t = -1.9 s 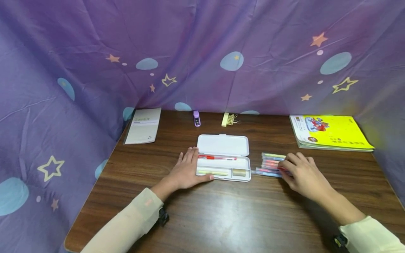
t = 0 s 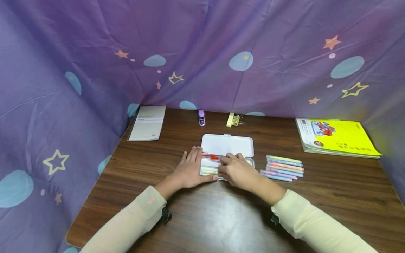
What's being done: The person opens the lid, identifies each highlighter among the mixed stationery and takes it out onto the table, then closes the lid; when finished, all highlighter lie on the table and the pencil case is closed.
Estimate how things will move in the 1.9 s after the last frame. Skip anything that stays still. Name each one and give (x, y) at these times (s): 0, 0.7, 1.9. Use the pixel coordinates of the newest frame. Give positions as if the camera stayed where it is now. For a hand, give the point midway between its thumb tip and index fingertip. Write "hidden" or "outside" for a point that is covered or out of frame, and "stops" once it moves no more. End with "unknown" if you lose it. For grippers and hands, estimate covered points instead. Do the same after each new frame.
pale yellow highlighter: (215, 171) (220, 167) (276, 175)
right hand: (225, 174) (231, 168) (285, 176)

